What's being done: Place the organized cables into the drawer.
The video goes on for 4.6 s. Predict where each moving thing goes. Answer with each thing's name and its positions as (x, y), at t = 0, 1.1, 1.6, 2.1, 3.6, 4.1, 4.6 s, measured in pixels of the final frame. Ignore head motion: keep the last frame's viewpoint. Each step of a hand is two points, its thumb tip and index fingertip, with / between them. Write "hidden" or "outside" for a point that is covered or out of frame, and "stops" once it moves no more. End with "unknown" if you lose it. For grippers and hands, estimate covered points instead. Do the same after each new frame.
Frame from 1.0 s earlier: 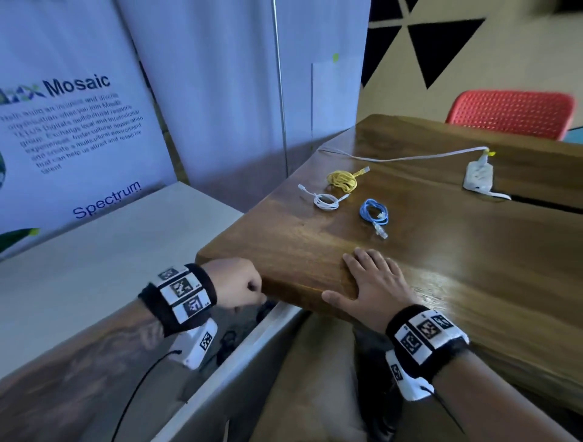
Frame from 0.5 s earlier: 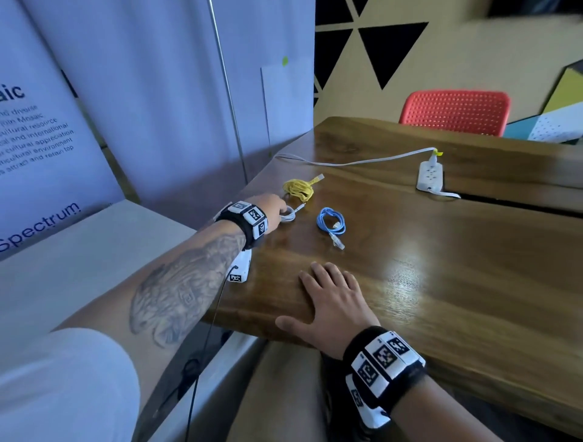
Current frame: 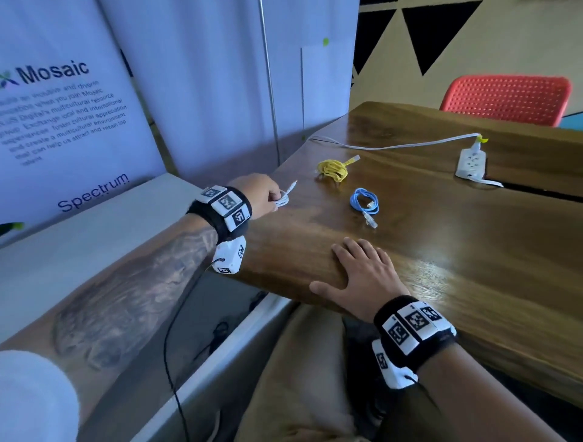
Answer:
right hand: (313, 281)/(333, 246) (310, 280)/(332, 247) (310, 281)/(333, 248) (330, 286)/(348, 249) (288, 279)/(303, 250) (289, 280)/(303, 253) (304, 283)/(317, 248)

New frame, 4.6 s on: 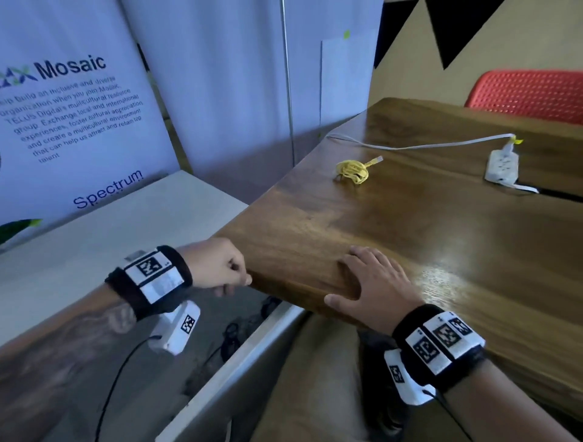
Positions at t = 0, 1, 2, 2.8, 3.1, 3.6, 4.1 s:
coiled yellow cable: (353, 171) (352, 172) (221, 366) (199, 378) hidden hidden hidden
white cabinet drawer: (232, 369) (232, 369) (232, 369) (232, 369) (188, 394) (143, 391) (143, 383)
left hand: (250, 281)/(235, 291) (344, 181)/(339, 173) (233, 366)/(202, 375) (216, 308)/(212, 317) (251, 346)/(253, 355) (210, 337)/(202, 314) (213, 304)/(209, 297)
right hand: (324, 294)/(338, 255) (340, 293)/(353, 251) (304, 294)/(319, 261) (259, 352)/(273, 363) (252, 339)/(262, 351) (226, 336)/(221, 302) (239, 333)/(235, 301)

